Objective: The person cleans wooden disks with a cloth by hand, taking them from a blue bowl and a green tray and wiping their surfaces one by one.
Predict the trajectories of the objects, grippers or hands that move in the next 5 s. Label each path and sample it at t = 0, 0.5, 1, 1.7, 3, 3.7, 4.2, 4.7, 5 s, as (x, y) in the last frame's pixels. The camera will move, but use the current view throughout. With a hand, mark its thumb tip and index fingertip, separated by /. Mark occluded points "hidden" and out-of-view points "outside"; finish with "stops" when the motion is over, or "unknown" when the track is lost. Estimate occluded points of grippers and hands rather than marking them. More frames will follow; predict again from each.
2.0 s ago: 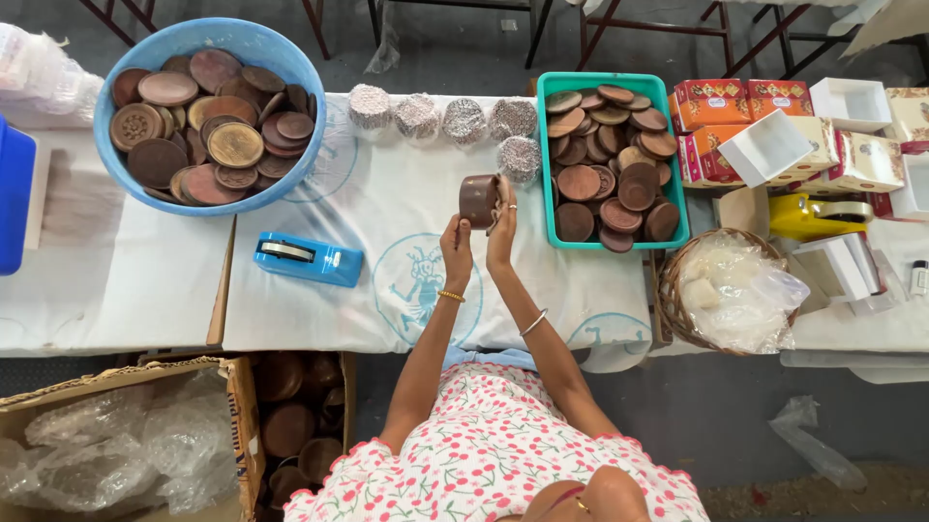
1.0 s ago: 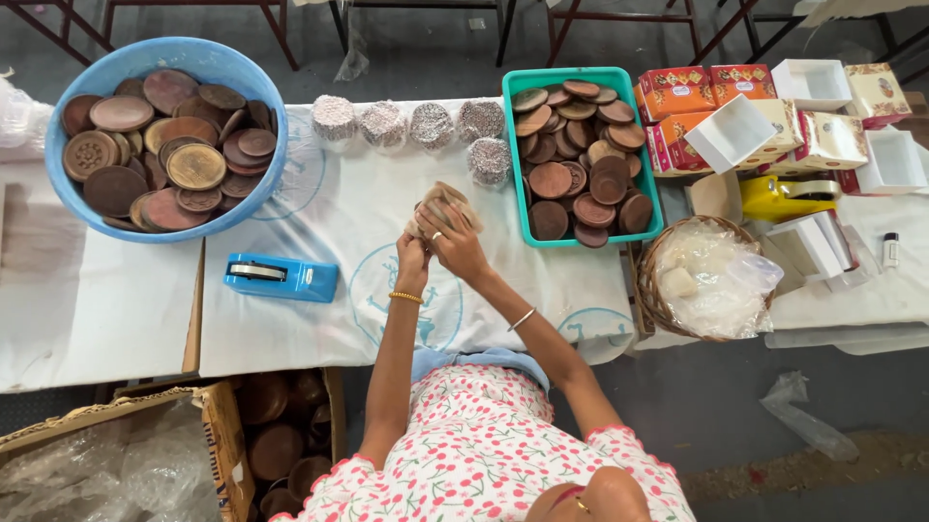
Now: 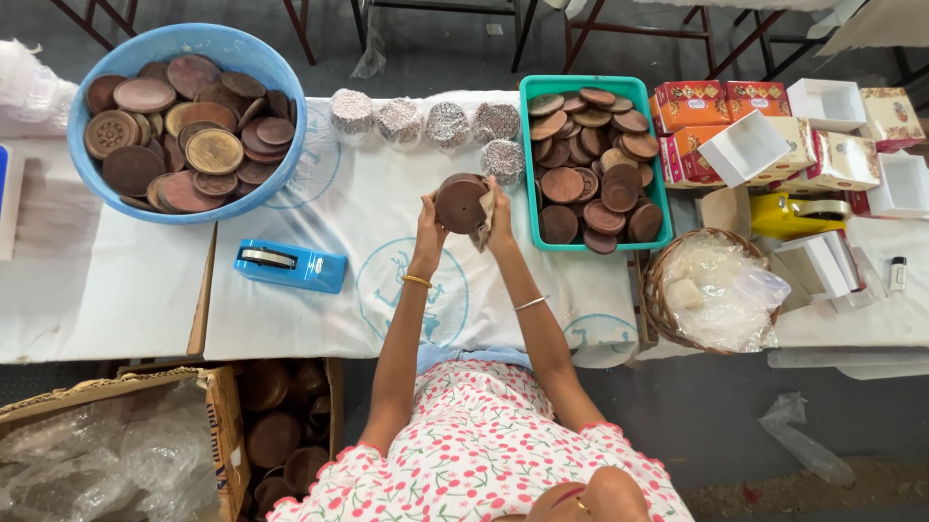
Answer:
dark wooden cup-shaped holder: (460, 203) (442, 212) (428, 214) (445, 221) (435, 225) (438, 234) (433, 233) (447, 234) (453, 242)
beige wiping cloth: (483, 218) (452, 218) (445, 226) (454, 230) (446, 260) (457, 261) (483, 258) (498, 265) (567, 250)
left hand: (424, 194)/(446, 186) (435, 197)/(446, 205) (428, 201)/(430, 201) (423, 196)/(447, 185) (416, 204)/(443, 199) (431, 217)/(438, 203) (409, 218)/(430, 218) (427, 227)/(420, 221) (432, 247)/(413, 235)
right hand: (493, 177)/(474, 177) (453, 189)/(449, 190) (457, 209)/(450, 202) (456, 239)/(448, 232) (439, 247)/(433, 237) (452, 248)/(446, 242) (493, 248)/(493, 243) (504, 258)/(511, 240) (578, 250)/(573, 242)

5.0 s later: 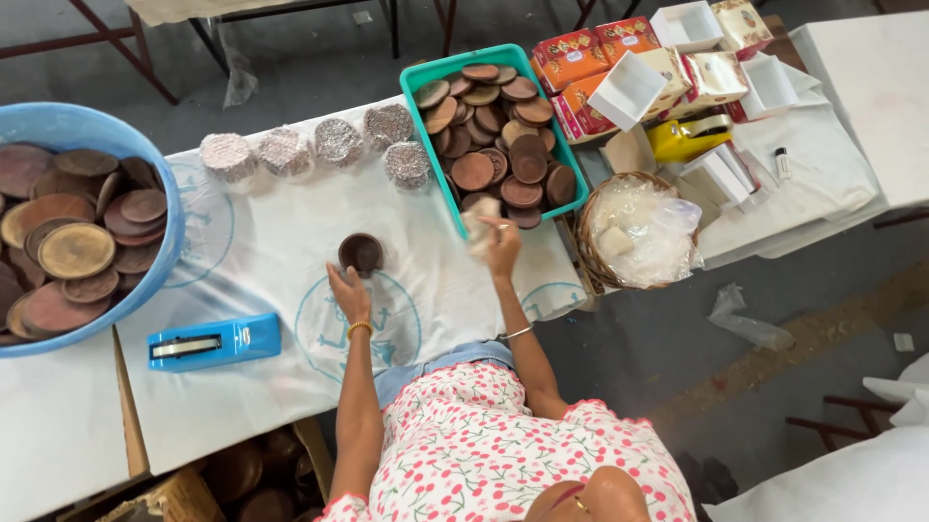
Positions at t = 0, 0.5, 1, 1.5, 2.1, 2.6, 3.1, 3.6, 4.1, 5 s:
beige wiping cloth: (480, 225) (518, 210) (505, 209) (475, 234) (404, 235) (450, 220) (459, 194) (416, 248) (410, 269) (371, 257)
purplish-brown wooden disk: (524, 216) (502, 213) (480, 210) (458, 207) (358, 264) (358, 264) (358, 264) (358, 264) hidden hidden
reddish-brown wooden disk: hidden hidden hidden hidden hidden hidden hidden (408, 216) (369, 267) hidden
left hand: (350, 265)/(327, 260) (361, 279)/(339, 270) (383, 301)/(363, 286) (383, 309)/(364, 295) (375, 305)/(362, 293) (375, 312)/(362, 301) (375, 322)/(362, 310) (371, 317)/(360, 307) (371, 313)/(361, 303) (378, 313)/(367, 301)
right hand: (491, 222)/(483, 216) (507, 228)/(519, 211) (497, 215)/(510, 214) (479, 210)/(477, 221) (397, 238)/(414, 232) (451, 219)/(453, 208) (461, 166)/(475, 169) (423, 223)/(424, 228) (394, 262)/(406, 257) (378, 291)/(360, 251)

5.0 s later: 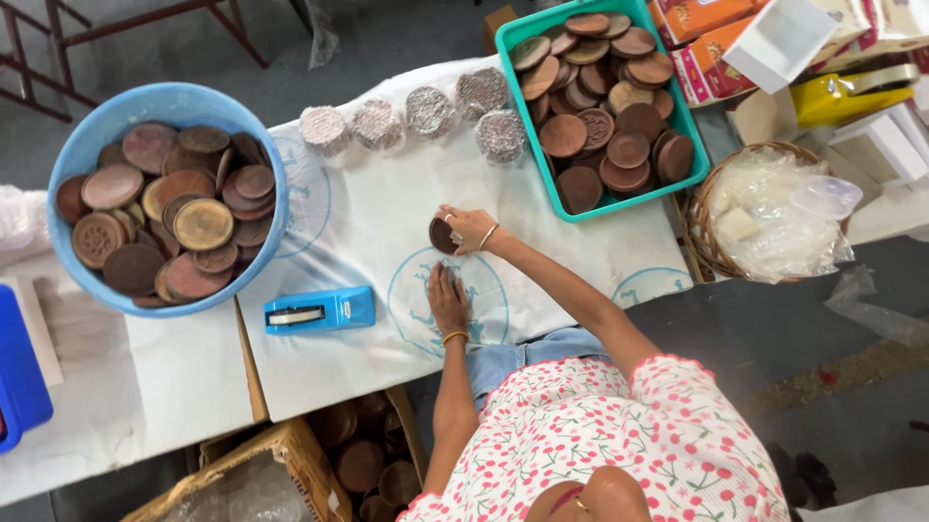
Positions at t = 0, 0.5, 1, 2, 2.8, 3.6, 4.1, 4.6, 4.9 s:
beige wiping cloth: (450, 220) hidden hidden (561, 184) (479, 243) (596, 196) (611, 166) (624, 197) (622, 195)
dark brown wooden disk: hidden hidden hidden (550, 153) (453, 236) stops
ringed brown wooden disk: (627, 149) (627, 149) (627, 149) (627, 149) (627, 149) (615, 159) (616, 136) (582, 106) (582, 106)
right hand: (457, 256)/(439, 214) (570, 173)/(607, 131) (572, 160)/(584, 124) (561, 151)/(564, 154) (469, 231)/(487, 226) (601, 172)/(631, 169) (616, 142)/(636, 140) (625, 193)/(637, 159) (619, 194)/(624, 163)

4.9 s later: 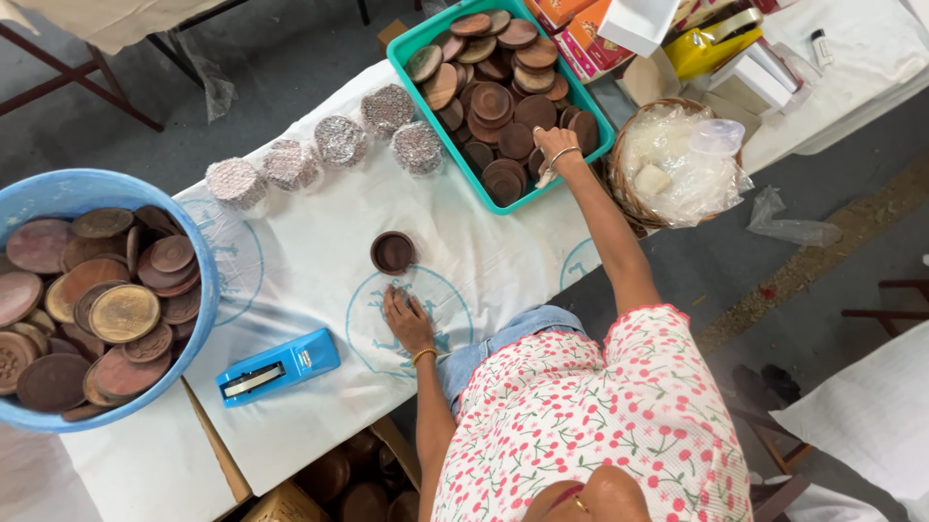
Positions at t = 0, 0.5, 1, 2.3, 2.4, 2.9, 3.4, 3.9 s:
beige wiping cloth: (546, 174) (457, 211) hidden (412, 259) (403, 265) (406, 265) (411, 270) (490, 188)
brown wooden disk: (540, 161) (437, 197) (388, 252) hidden hidden hidden hidden hidden
flower-carved wooden disk: hidden (542, 159) (542, 159) (393, 246) (384, 250) (379, 250) (381, 252) (483, 157)
right hand: (543, 174)/(540, 143) (446, 203)/(448, 199) (400, 265)/(411, 265) (399, 239)/(403, 224) (391, 247)/(394, 230) (392, 256)/(381, 232) (396, 260)/(382, 250) (482, 168)/(489, 156)

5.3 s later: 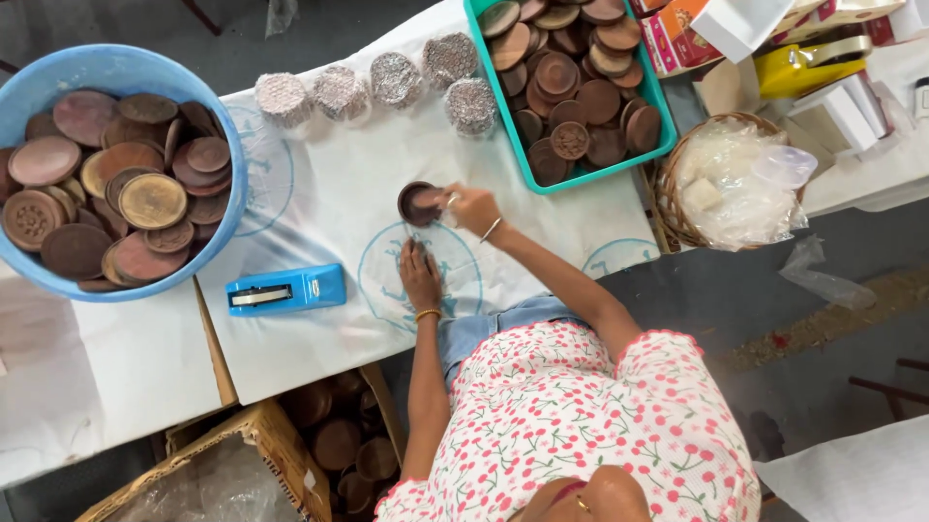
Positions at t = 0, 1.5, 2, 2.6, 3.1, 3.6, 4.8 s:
beige wiping cloth: (449, 212) (613, 152) (600, 150) (588, 125) (599, 156) (455, 237) (476, 207)
purplish-brown wooden disk: hidden hidden hidden hidden (607, 121) (428, 214) (428, 211)
right hand: (445, 202)/(445, 201) (630, 120)/(663, 112) (620, 116)/(618, 104) (607, 86)/(623, 88) (619, 117)/(624, 121) (442, 210)/(447, 205) (470, 193)/(469, 171)

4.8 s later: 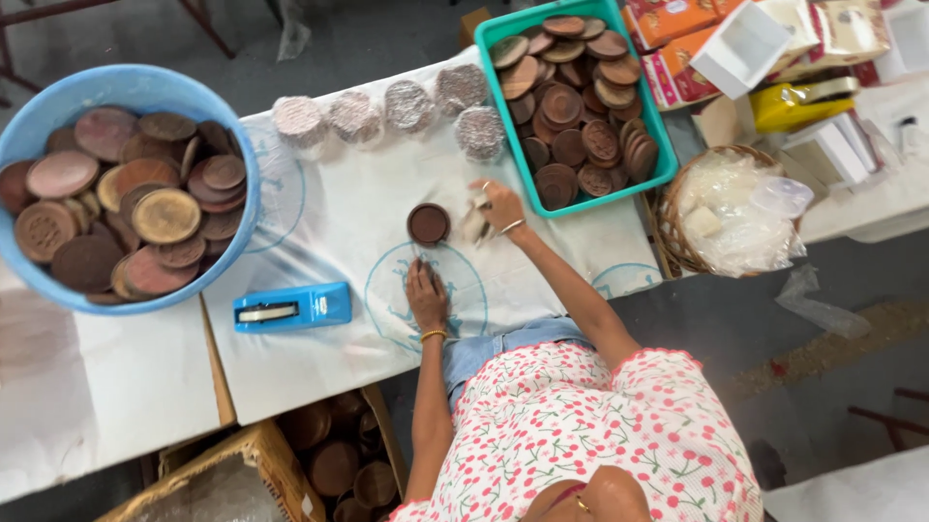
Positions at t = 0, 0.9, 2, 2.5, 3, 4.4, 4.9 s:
dark wooden cup-shaped holder: (428, 225) (428, 225) (428, 225) (428, 225) (428, 225) (445, 222) (466, 220)
beige wiping cloth: (476, 220) (552, 176) (537, 149) (493, 188) hidden (470, 247) (483, 225)
reddish-brown wooden disk: hidden hidden hidden (470, 165) (429, 216) (438, 216) (468, 204)
left hand: (436, 274)/(425, 262) (437, 273)/(427, 260) (436, 269)/(427, 258) (437, 268)/(427, 256) (438, 265)/(428, 254) (432, 240)/(434, 237) (436, 198)/(468, 189)
right hand: (471, 206)/(470, 185) (567, 146)/(575, 126) (531, 111)/(545, 105) (485, 182)/(483, 176) (443, 233)/(439, 225) (447, 238)/(445, 198) (466, 237)/(473, 195)

